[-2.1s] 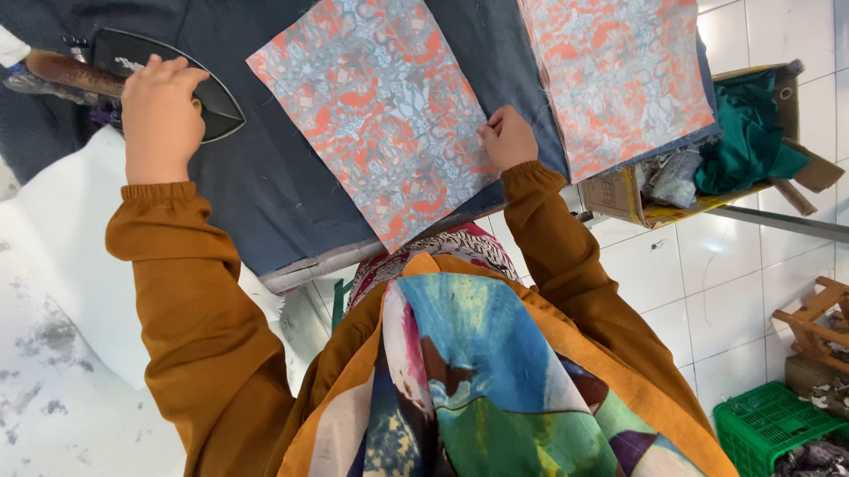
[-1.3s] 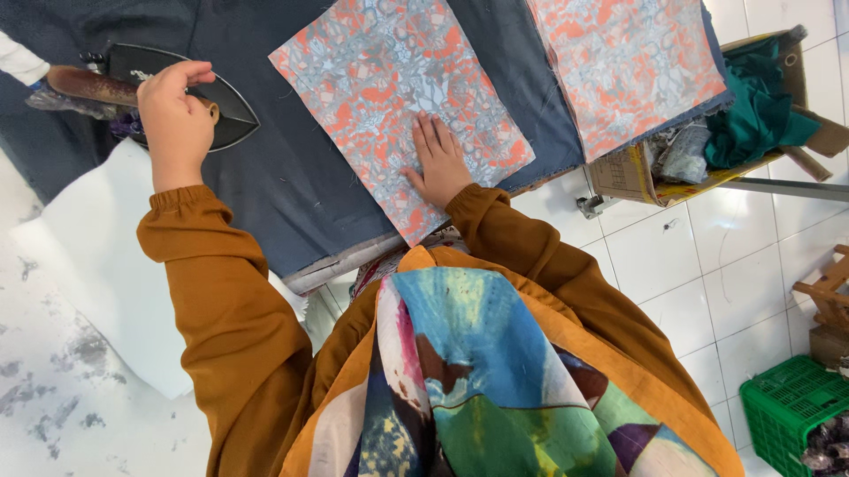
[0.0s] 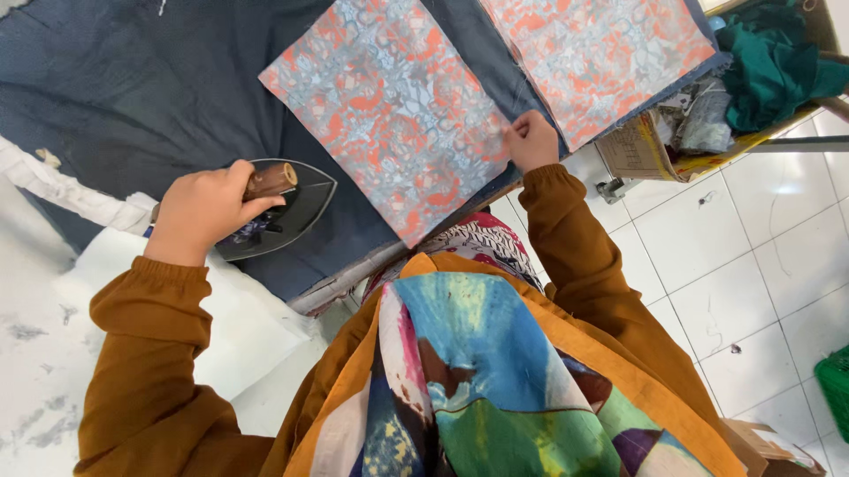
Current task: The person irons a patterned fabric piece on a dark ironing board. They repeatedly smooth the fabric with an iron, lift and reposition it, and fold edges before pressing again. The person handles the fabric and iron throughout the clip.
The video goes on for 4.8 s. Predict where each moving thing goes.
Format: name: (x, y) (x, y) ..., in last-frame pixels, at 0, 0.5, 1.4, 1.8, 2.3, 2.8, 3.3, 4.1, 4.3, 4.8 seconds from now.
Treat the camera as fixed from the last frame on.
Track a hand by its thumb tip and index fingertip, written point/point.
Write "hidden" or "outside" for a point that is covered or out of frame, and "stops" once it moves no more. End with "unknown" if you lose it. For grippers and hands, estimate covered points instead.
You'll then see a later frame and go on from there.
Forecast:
black iron with wooden handle: (247, 207) (382, 174) (362, 134) (395, 214) (241, 162) (253, 166) stops
orange and blue patterned fabric piece with white backing: (391, 109) (383, 88) (395, 87) (413, 100) (419, 124) (419, 122) (425, 131) (425, 116) (429, 128) (406, 66)
left hand: (278, 200)/(237, 182) (409, 201)/(401, 159) (395, 142)/(384, 108) (422, 228)/(423, 222) (273, 186)/(232, 153) (435, 236)/(431, 232) (440, 246)/(433, 246) (416, 249)/(413, 250) (418, 255)/(417, 257) (402, 204)/(400, 205)
right hand: (503, 128)/(514, 129) (499, 148)/(507, 146) (491, 94)/(501, 88) (538, 126)/(540, 120) (427, 250)/(419, 246) (444, 235)/(441, 225) (447, 245)/(444, 239) (471, 172)/(470, 162) (499, 108)/(523, 83) (471, 23)/(480, 5)

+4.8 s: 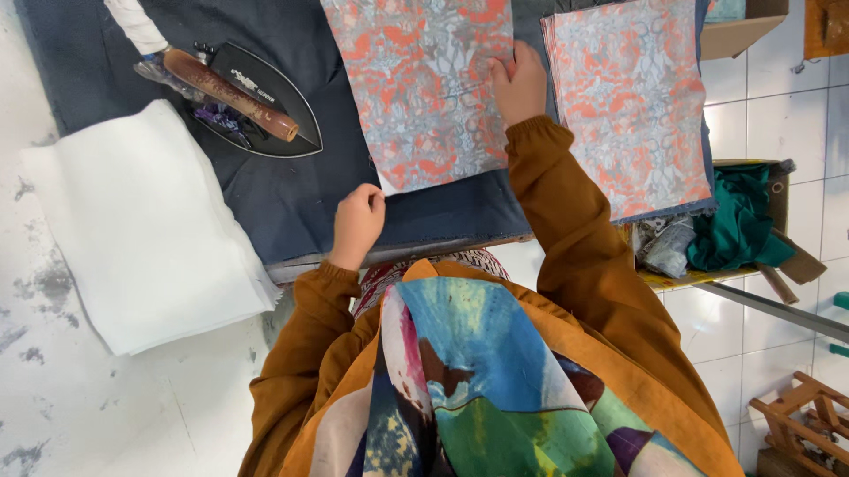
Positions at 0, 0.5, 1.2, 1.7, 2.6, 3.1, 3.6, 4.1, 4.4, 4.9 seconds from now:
black iron with wooden handle: (249, 101) (267, 100) (377, 173) (218, 129) (215, 136) stops
orange and blue patterned fabric piece with white backing: (427, 73) (421, 76) (415, 75) (417, 84) (424, 81) (425, 58) (446, 62) (388, 74) (395, 85) (396, 100)
left hand: (381, 191)/(378, 191) (278, 95)/(265, 79) (393, 191)/(393, 162) (231, 159)/(195, 115) (391, 191)/(392, 198) (391, 199)/(390, 206) (383, 215)/(379, 224) (383, 218)/(372, 220) (361, 174)/(354, 150) (361, 169)/(359, 163)
right hand: (493, 59)/(504, 48) (492, 156)/(492, 145) (502, 148)/(493, 143) (392, 192)/(392, 182) (412, 169)/(416, 155) (435, 116)/(437, 112) (464, 84)/(464, 50) (408, 129)/(385, 102) (389, 173)/(372, 148) (391, 196)/(381, 171)

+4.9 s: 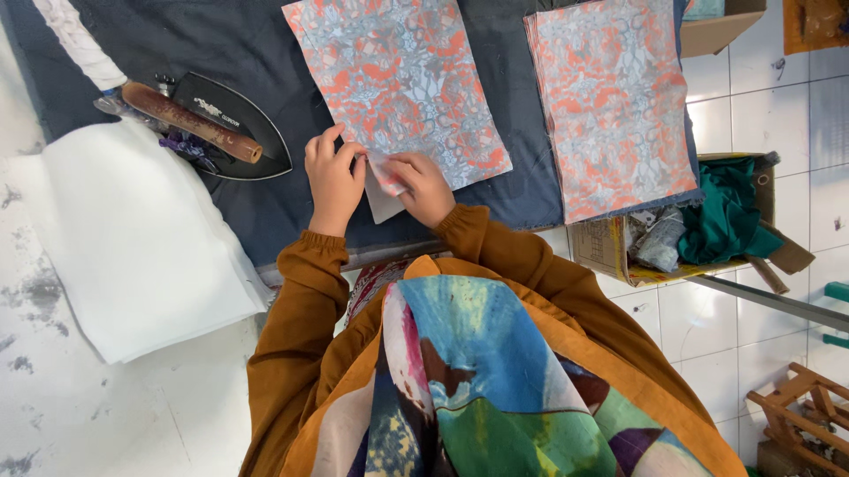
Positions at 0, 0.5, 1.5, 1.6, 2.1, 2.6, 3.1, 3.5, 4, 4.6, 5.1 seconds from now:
black iron with wooden handle: (215, 126) (215, 126) (215, 126) (215, 126) (237, 109) (384, 117) (415, 145) (379, 139) (241, 83) (233, 90) (233, 90)
orange and blue patterned fabric piece with white backing: (398, 90) (396, 80) (395, 90) (388, 98) (397, 109) (407, 107) (419, 101) (410, 102) (405, 97) (399, 104) (398, 103)
left hand: (362, 159)/(361, 153) (365, 157)/(362, 169) (362, 175)/(353, 180) (343, 171)/(341, 168) (229, 112)/(233, 110) (409, 146)/(403, 82) (429, 166)/(444, 136) (396, 163)/(405, 132) (261, 110)/(242, 65) (382, 210)/(382, 207) (396, 204)/(383, 197)
right hand: (393, 186)/(384, 160) (418, 109)/(408, 115) (392, 172)/(385, 173) (386, 195)/(379, 196) (408, 220)/(402, 206) (507, 161)/(514, 160) (523, 147)/(525, 148) (522, 146)/(526, 147) (419, 222)/(415, 214) (419, 226)/(410, 213) (424, 186)/(429, 180)

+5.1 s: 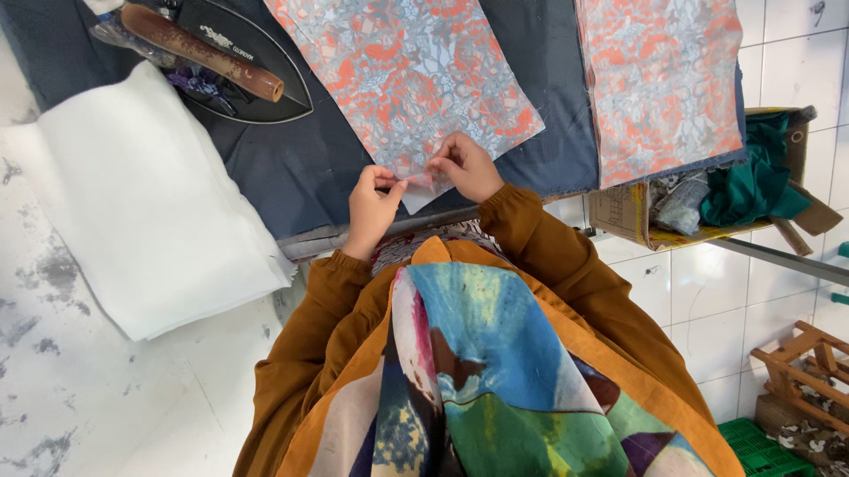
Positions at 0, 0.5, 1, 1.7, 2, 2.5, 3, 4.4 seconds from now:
black iron with wooden handle: (225, 61) (225, 61) (225, 61) (225, 61) (225, 61) (225, 61) (225, 61) (200, 46)
orange and blue patterned fabric piece with white backing: (405, 69) (408, 68) (409, 61) (430, 42) (437, 43) (393, 33) (400, 40) (400, 60)
left hand: (403, 181)/(390, 174) (388, 179)/(378, 177) (396, 148)/(394, 169) (393, 155)/(390, 169) (392, 156)/(390, 167) (360, 114)/(333, 103) (370, 109)/(344, 110) (203, 68)/(198, 61)
right hand: (433, 162)/(439, 155) (401, 172)/(405, 164) (401, 144)/(405, 142) (428, 44)/(434, 52) (435, 28)/(434, 26) (417, 79)/(430, 83) (384, 114)/(373, 92) (424, 189)/(419, 182)

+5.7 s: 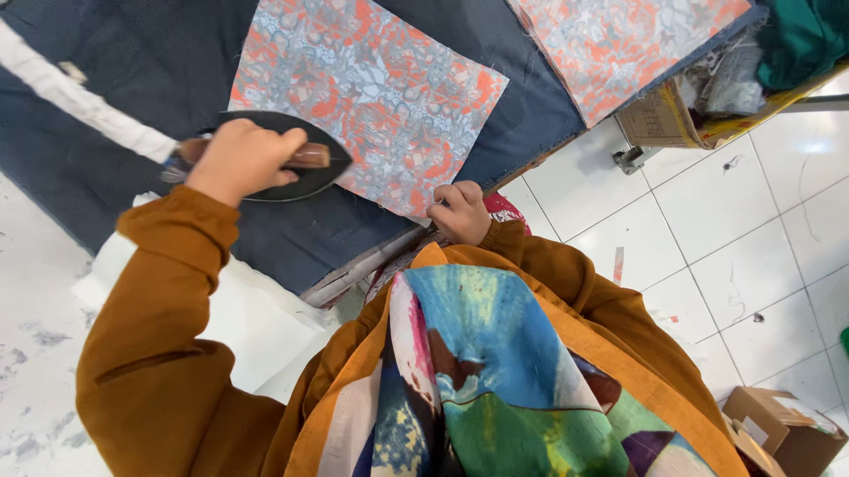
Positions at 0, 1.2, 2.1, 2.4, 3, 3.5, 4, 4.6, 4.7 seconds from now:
black iron with wooden handle: (265, 156) (152, 161) (152, 161) (152, 161) (152, 161) (152, 161) (152, 161) (205, 161) (241, 166)
orange and blue patterned fabric piece with white backing: (365, 101) (348, 103) (340, 88) (340, 93) (333, 116) (340, 125) (352, 119) (376, 115) (375, 111)
left hand: (294, 183)/(288, 147) (391, 119)/(394, 115) (402, 113)/(384, 106) (398, 119)/(384, 116) (429, 131)/(399, 114) (413, 199)/(391, 149) (270, 205)/(251, 170) (216, 150)/(170, 139) (263, 168)/(214, 142)
right hand: (433, 214)/(433, 213) (428, 183)/(426, 187) (428, 181)/(424, 163) (398, 159)/(384, 135) (398, 161)/(389, 145) (391, 160)/(382, 143) (390, 156)/(381, 139) (462, 166)/(456, 147) (470, 161)/(467, 144)

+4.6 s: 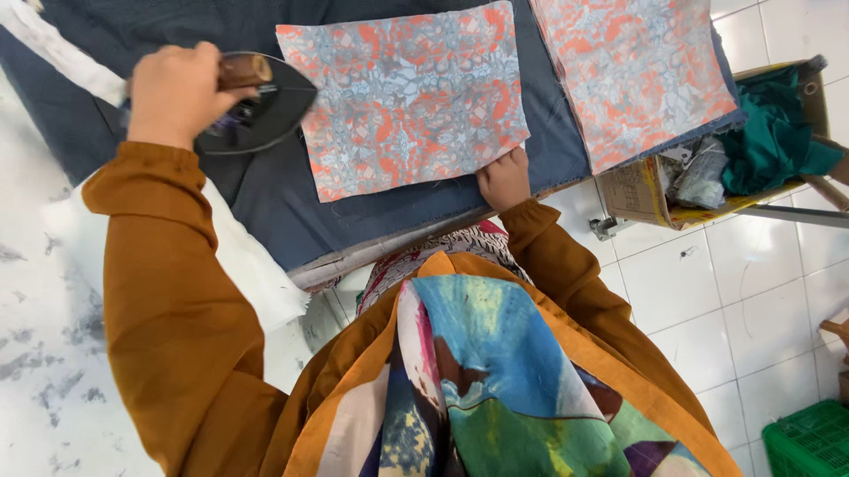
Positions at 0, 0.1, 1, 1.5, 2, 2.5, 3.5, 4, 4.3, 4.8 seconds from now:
black iron with wooden handle: (233, 103) (272, 114) (308, 148) (228, 115) stops
orange and blue patterned fabric piece with white backing: (407, 99) (407, 96) (411, 96) (411, 87) (422, 75) (414, 95) (433, 88) (442, 84) (430, 85) (443, 86)
left hand: (248, 95)/(205, 72) (293, 121)/(252, 82) (331, 174)/(330, 136) (416, 191)/(427, 179) (446, 179)/(448, 172) (451, 187)/(428, 181) (410, 161)/(407, 163) (438, 174)/(431, 177) (393, 162)/(371, 167) (390, 166)/(391, 169)
right hand: (478, 164)/(477, 144) (486, 160)/(487, 143) (483, 173)/(468, 168) (453, 137)/(443, 134) (438, 98)/(440, 100) (440, 90)/(444, 80) (408, 144)/(410, 140) (402, 115)/(403, 110) (411, 145)/(406, 143) (395, 163)/(392, 158)

